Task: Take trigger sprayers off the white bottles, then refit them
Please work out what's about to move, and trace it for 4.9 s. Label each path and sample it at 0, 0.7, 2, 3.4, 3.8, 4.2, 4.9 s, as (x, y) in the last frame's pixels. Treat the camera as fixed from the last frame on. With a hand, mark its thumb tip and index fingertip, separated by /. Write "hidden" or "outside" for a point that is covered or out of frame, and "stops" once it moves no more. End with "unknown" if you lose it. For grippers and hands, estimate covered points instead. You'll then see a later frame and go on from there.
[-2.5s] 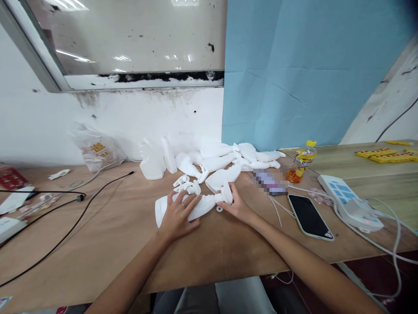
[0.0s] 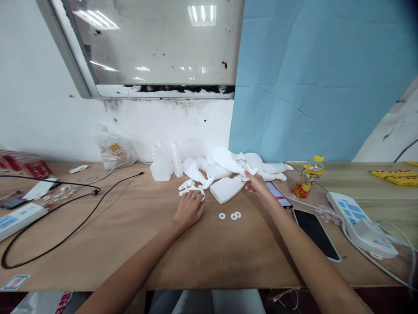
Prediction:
white plastic bottle: (225, 160) (221, 170) stops
white trigger sprayer: (248, 172) (242, 164) stops
white trigger sprayer: (198, 193) (205, 201) (208, 228) (211, 233) stops
small white washer: (222, 215) (222, 215) (211, 221) (212, 228) (211, 227) (211, 228) hidden
thin white dip tube: hidden hidden (265, 198) (258, 188) (238, 188) (224, 187) (219, 197)
left hand: (193, 204)/(195, 197) (191, 203)/(192, 196) (195, 237)/(199, 224) (199, 239)/(200, 225) stops
right hand: (233, 171)/(235, 175) (222, 197)/(221, 198) (201, 235)/(202, 229) (242, 181)/(239, 180) (223, 191)/(220, 193) (205, 210)/(205, 219) (202, 224)/(199, 224)

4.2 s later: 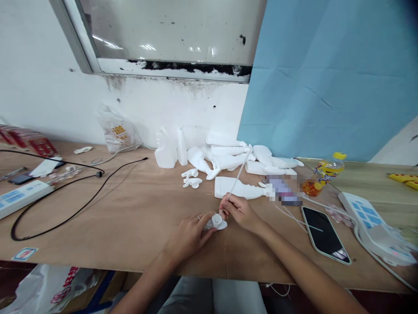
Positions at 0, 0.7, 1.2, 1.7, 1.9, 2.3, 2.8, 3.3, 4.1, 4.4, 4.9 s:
white plastic bottle: (165, 153) (165, 153) (170, 150) (170, 153) (175, 172) (179, 177) (177, 179) (202, 200) (202, 203) (200, 203) (181, 206)
white trigger sprayer: (217, 223) (215, 222) (250, 193) (282, 172) (287, 168) (276, 173) (281, 171) (241, 189) (240, 192) (239, 193) (229, 201)
thin white dip tube: (236, 179) (227, 189) (244, 177) (264, 169) (264, 168) (246, 173) (251, 173) hidden hidden hidden hidden
left hand: (204, 229)/(206, 217) (203, 226)/(204, 216) (180, 159)/(170, 151) (165, 162)/(152, 147) (163, 180)/(158, 163) (167, 186)/(166, 169) (163, 187)/(162, 170) (185, 210)/(193, 189) (185, 213)/(195, 192) (183, 211)/(193, 193) (206, 207)/(211, 193)
right hand: (212, 202)/(211, 210) (208, 215)/(204, 214) (234, 194)/(234, 178) (268, 171)/(264, 174) (270, 171)/(267, 175) (259, 174)/(257, 177) (267, 172)/(264, 174) (226, 196)/(224, 186) (221, 196)/(224, 186) (220, 198)/(223, 193) (210, 209)/(211, 199)

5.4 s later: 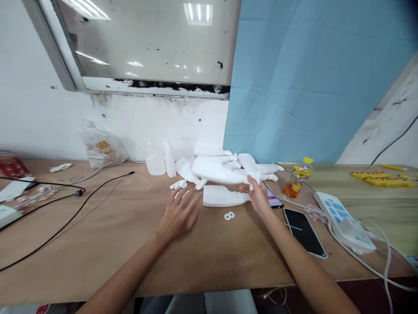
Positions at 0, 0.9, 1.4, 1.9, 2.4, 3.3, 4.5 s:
white plastic bottle: (216, 169) (241, 182) stops
white trigger sprayer: (254, 178) (250, 210) stops
white trigger sprayer: (184, 194) (184, 194) (187, 205) (205, 219) (206, 221) (204, 219) (202, 220)
small white washer: (227, 216) (227, 216) (228, 217) (208, 216) hidden hidden hidden
thin white dip tube: hidden hidden hidden (275, 218) (275, 218) (264, 206) (195, 199)
left hand: (186, 209)/(194, 195) (171, 202)/(172, 191) (173, 209)/(177, 202) (191, 223)/(194, 218) (191, 226)/(197, 219) (193, 230)/(194, 214) (193, 230)/(193, 218)
right hand: (236, 178)/(238, 177) (245, 179)/(247, 176) (219, 219)/(215, 217) (203, 214)/(199, 214) (199, 227)/(196, 223) (251, 200)/(256, 204) (195, 186)/(202, 202)

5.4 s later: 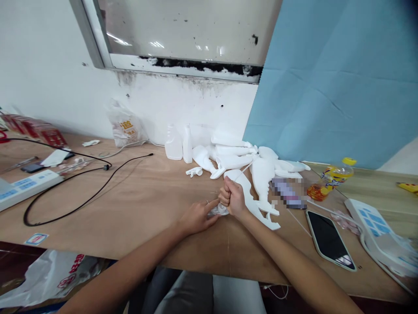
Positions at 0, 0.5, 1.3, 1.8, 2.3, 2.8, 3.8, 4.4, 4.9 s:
white plastic bottle: (187, 145) (187, 145) (191, 146) (186, 169) (186, 182) (196, 192) (194, 193) (187, 192) (262, 148)
white trigger sprayer: (220, 209) (216, 197) (290, 171) (287, 171) (268, 177) (242, 187) (240, 190) (233, 194) (300, 169)
thin white dip tube: (225, 190) (213, 178) (288, 165) (278, 163) (248, 174) hidden hidden hidden hidden
left hand: (208, 215)/(210, 203) (207, 199)/(206, 190) (190, 142)/(182, 130) (191, 173)/(195, 156) (190, 187)/(198, 171) (202, 201)/(214, 185) (203, 197)/(213, 186) (206, 199)/(210, 185) (188, 178)/(188, 165)
right hand: (216, 176)/(221, 192) (216, 196)/(213, 172) (285, 167)/(272, 166) (283, 168)/(270, 166) (261, 171)/(251, 170) (223, 195)/(226, 182) (221, 190)/(223, 188) (214, 200)/(216, 190) (281, 166)/(283, 172)

